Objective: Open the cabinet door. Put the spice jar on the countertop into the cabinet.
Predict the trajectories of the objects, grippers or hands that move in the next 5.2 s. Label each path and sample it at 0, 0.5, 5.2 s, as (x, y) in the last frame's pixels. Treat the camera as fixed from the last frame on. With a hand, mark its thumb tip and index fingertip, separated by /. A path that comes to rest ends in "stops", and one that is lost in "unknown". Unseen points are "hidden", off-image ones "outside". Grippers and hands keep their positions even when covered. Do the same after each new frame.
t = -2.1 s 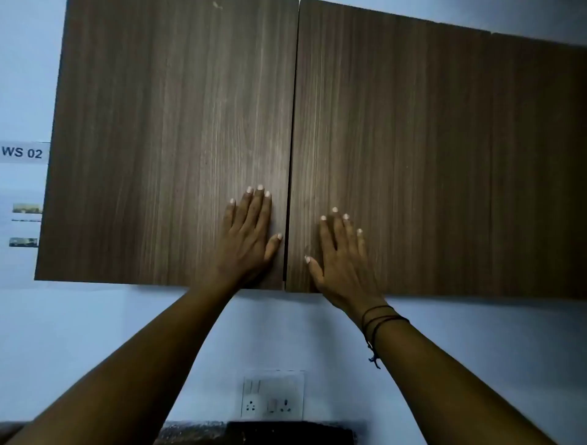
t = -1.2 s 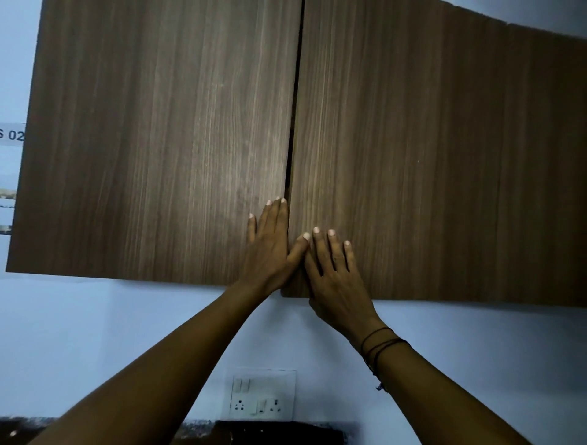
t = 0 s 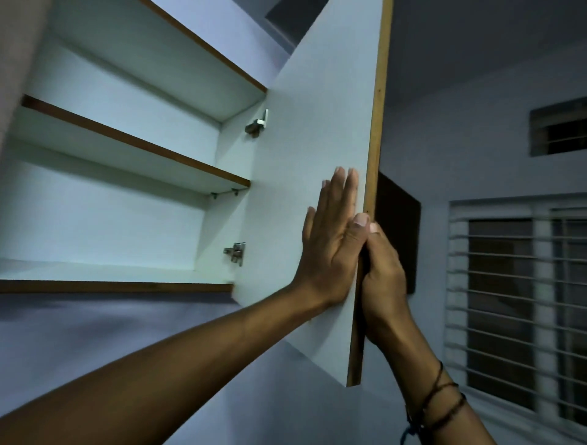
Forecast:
wooden cabinet door, right-hinged: (312, 184) (341, 191) hidden
left hand: (359, 214)/(349, 171) (430, 248)/(419, 212) unknown
right hand: (368, 226)/(339, 224) (442, 252)/(414, 256) unknown

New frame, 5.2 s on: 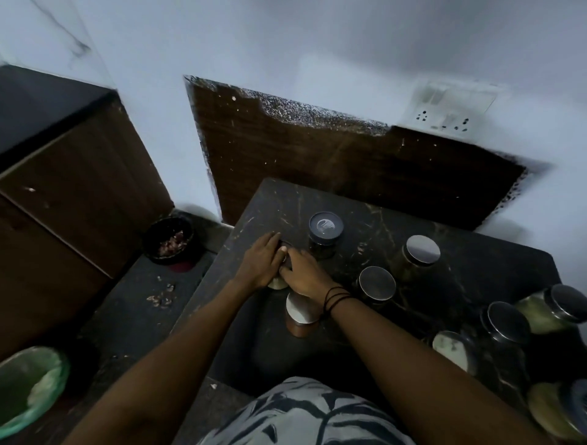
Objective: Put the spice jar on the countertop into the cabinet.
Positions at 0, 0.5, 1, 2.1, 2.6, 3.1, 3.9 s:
grey-lidded jar of yellow-brown masala: (279, 268) (279, 262) (276, 253) (309, 201) outside outside outside
right hand: (281, 267)/(284, 250) (271, 282)/(287, 245) (268, 266)/(282, 227) (333, 177)/(299, 177) outside outside outside

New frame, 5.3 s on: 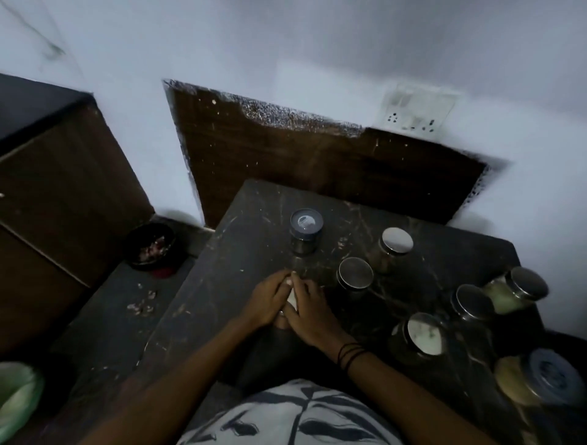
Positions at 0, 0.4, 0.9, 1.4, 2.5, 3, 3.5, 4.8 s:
steel-lidded jar of red chilli powder: (288, 304) (289, 301) (307, 269) (339, 69) outside outside outside outside
grey-lidded jar of dark whole spice: (305, 230) (305, 230) (305, 230) (305, 230) (305, 230) (305, 230) (305, 230) (322, 191)
left hand: (289, 282)/(299, 278) (279, 268)/(292, 284) (290, 242)/(297, 249) (315, 9)/(326, 34) outside outside outside (299, 179)/(307, 190)
right hand: (284, 305)/(293, 275) (277, 313)/(301, 274) (330, 246)/(312, 239) (377, 51)/(369, 46) outside outside outside (308, 204)/(336, 183)

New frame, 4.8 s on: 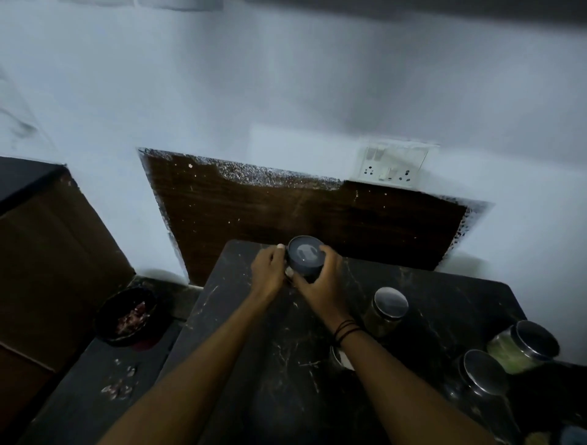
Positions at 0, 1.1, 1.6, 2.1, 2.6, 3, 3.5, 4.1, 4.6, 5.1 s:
grey-lidded jar of dark whole spice: (305, 259) outside outside outside outside stops
steel-lidded jar of cloves: (341, 361) (341, 361) (341, 361) (341, 361) (341, 361) (341, 361) (353, 351) (359, 345) (387, 309) (492, 111)
left hand: (279, 247)/(288, 257) outside outside unknown
right hand: (290, 273)/(318, 247) outside outside unknown

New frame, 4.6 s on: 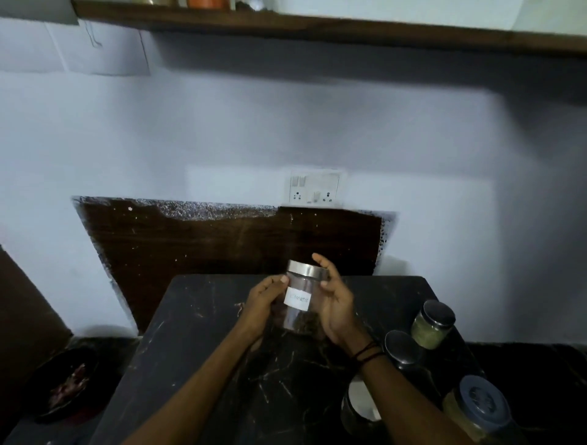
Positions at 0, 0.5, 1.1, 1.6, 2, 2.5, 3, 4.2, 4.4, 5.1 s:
steel-lidded jar of cloves: (302, 297) (316, 144) outside outside outside stops
steel-lidded jar of cinnamon: (362, 407) (362, 407) (362, 407) (362, 407) (362, 407) (362, 407) (362, 407) (381, 321) (376, 318) (414, 27)
left hand: (285, 280)/(295, 281) (294, 122)/(303, 128) outside outside outside (343, 53)/(348, 47) (354, 289)/(366, 290) (361, 293)/(379, 300) (358, 289)/(369, 292) outside/(380, 16)
right hand: (319, 282)/(312, 261) (335, 127)/(330, 114) outside outside (317, 4)/outside (349, 71)/(346, 59) (351, 301)/(348, 296) (395, 307)/(387, 289) (387, 300)/(377, 288) (424, 52)/(424, 10)

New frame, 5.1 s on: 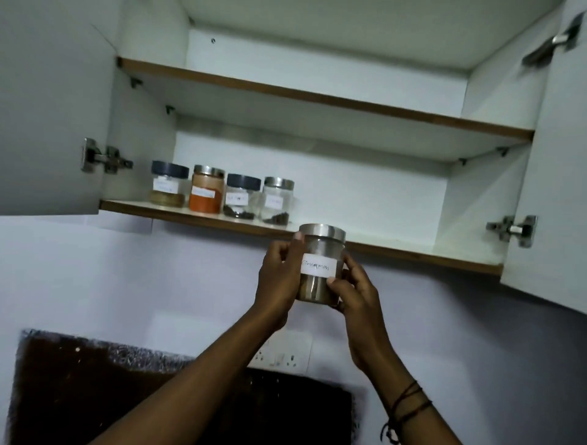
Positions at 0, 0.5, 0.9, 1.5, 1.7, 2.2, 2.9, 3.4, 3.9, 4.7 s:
steel-lidded jar of cinnamon: (320, 263) (317, 199) stops
steel-lidded jar of brown spice: outside outside outside outside outside outside outside outside outside (355, 211)
left hand: (301, 232)/(305, 246) (304, 198)/(309, 196) (306, 210)/(310, 205) (296, 252)/(302, 247) (280, 335)/(287, 332) outside outside outside (279, 434)/(274, 438) (349, 200)/(344, 198)
right hand: (330, 279)/(332, 249) (328, 209)/(333, 200) (316, 219)/(319, 214) (301, 262)/(300, 252) (283, 344)/(282, 336) outside outside outside outside/(286, 434) (367, 206)/(372, 203)

